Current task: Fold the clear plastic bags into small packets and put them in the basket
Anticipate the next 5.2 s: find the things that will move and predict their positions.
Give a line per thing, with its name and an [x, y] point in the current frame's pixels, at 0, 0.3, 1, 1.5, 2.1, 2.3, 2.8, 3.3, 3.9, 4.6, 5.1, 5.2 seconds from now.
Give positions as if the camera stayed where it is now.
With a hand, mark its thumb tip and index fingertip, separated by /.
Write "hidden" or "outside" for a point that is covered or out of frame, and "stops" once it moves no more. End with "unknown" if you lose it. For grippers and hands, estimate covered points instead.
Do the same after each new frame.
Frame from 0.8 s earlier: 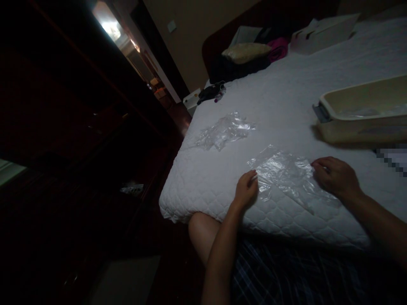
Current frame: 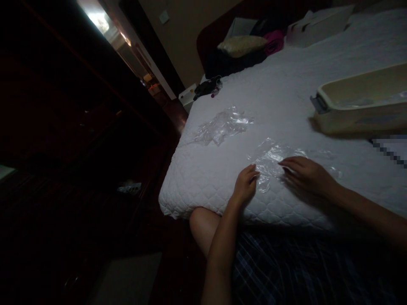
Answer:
right hand: [285, 171]/[278, 167] [271, 188]/[265, 186] [272, 188]/[264, 183] [271, 189]/[265, 181] [271, 188]/[268, 182] [271, 186]/[269, 181] [269, 188]/[265, 176] [268, 189]/[274, 188] [268, 179]/[268, 177] [269, 171]/[269, 173] [272, 171]/[270, 172] [273, 171]/[269, 172]

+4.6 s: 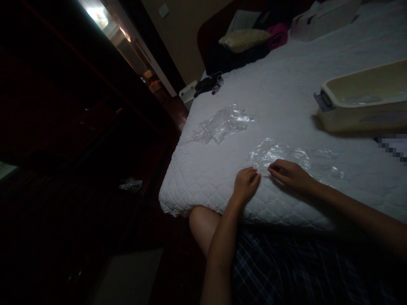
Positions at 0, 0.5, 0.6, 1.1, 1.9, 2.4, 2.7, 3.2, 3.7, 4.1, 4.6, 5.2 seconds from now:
clear plastic bag: [289, 157] [288, 158] [289, 158] [290, 157] [290, 157] [289, 158] [289, 158] [287, 158] [289, 160] [287, 164] [289, 167] [289, 167]
left hand: [260, 176]/[260, 175] [260, 177]/[261, 171] [261, 177]/[262, 172] [262, 178]/[263, 175] [261, 178]/[262, 176] [255, 177]/[260, 175] [264, 181]/[267, 178] [267, 183]/[269, 179] [266, 182]/[268, 179] [266, 183]/[267, 181] [269, 185]/[272, 182] [274, 187]/[276, 183]
right hand: [270, 171]/[269, 172] [272, 170]/[271, 172] [273, 170]/[270, 171] [276, 168]/[274, 169] [277, 168]/[273, 165] [278, 170]/[272, 170] [278, 170]/[272, 167] [276, 163]/[272, 165] [273, 172]/[266, 173] [277, 164]/[274, 168] [301, 183]/[292, 182] [298, 191]/[286, 186]

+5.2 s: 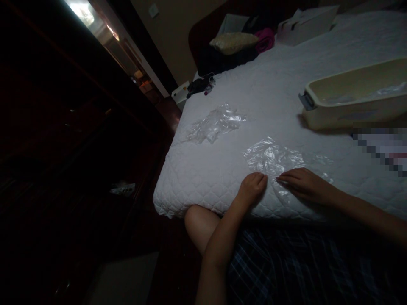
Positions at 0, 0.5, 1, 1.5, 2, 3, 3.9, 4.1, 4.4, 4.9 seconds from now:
clear plastic bag: [279, 164] [279, 162] [278, 160] [276, 160] [273, 160] [274, 161] [272, 159] [271, 159] [271, 159] [273, 165]
right hand: [287, 185]/[276, 181] [286, 185]/[279, 183] [279, 176]/[278, 174] [279, 169]/[277, 169] [278, 167]/[276, 162] [281, 164]/[282, 165] [272, 172]/[266, 168] [272, 170]/[265, 166] [269, 171]/[265, 170] [296, 183]/[284, 179]

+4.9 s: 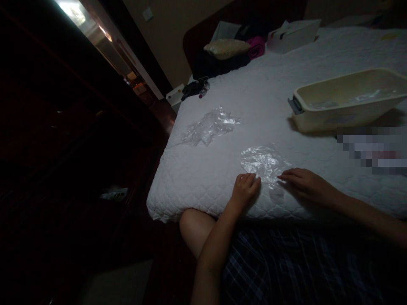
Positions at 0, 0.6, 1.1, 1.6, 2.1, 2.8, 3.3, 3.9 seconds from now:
left hand: [257, 184]/[259, 179] [263, 189]/[265, 181] [262, 190]/[266, 186] [262, 190]/[265, 185] [262, 190]/[266, 183] [262, 189]/[266, 183] [259, 187]/[259, 183] [262, 188]/[265, 183]
right hand: [288, 183]/[276, 180] [281, 194]/[271, 191] [274, 174]/[270, 171] [271, 169]/[277, 171] [271, 171]/[271, 172] [267, 169]/[265, 170] [285, 165]/[283, 163] [290, 167]/[287, 165]

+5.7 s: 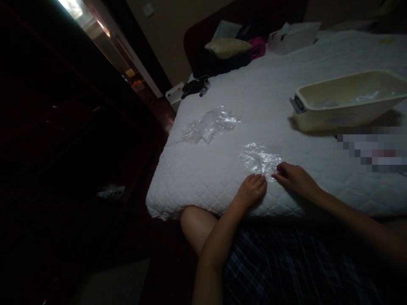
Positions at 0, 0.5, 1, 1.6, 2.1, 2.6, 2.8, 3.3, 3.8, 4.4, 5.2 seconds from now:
left hand: [264, 187]/[266, 183] [265, 188]/[267, 183] [265, 187]/[266, 183] [264, 188]/[265, 182] [264, 187]/[265, 183] [264, 187]/[267, 180] [267, 187]/[270, 181] [272, 188]/[275, 183] stops
right hand: [273, 174]/[275, 173] [273, 174]/[270, 174] [271, 169]/[269, 171] [264, 169]/[261, 170] [273, 163]/[268, 161] [289, 177]/[282, 174] [293, 177]/[285, 172] [288, 179]/[280, 175] [287, 180]/[281, 178] [279, 174]/[281, 177] [282, 185]/[276, 182]

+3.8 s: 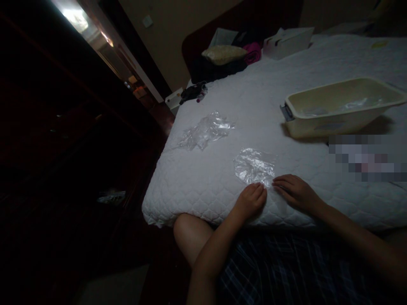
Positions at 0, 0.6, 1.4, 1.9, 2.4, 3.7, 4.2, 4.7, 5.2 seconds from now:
left hand: [263, 197]/[267, 191] [263, 197]/[268, 193] [265, 199]/[268, 193] [264, 197]/[268, 193] [263, 198]/[267, 194] [251, 191]/[253, 185] [242, 186]/[244, 179] [243, 187]/[245, 182] [248, 191]/[249, 188]
right hand: [277, 188]/[272, 186] [270, 182]/[272, 184] [273, 193]/[267, 190] [270, 190]/[263, 184] [269, 189]/[263, 184] [270, 190]/[264, 186] [272, 190]/[265, 183] [272, 188]/[267, 184] [275, 185]/[271, 181]

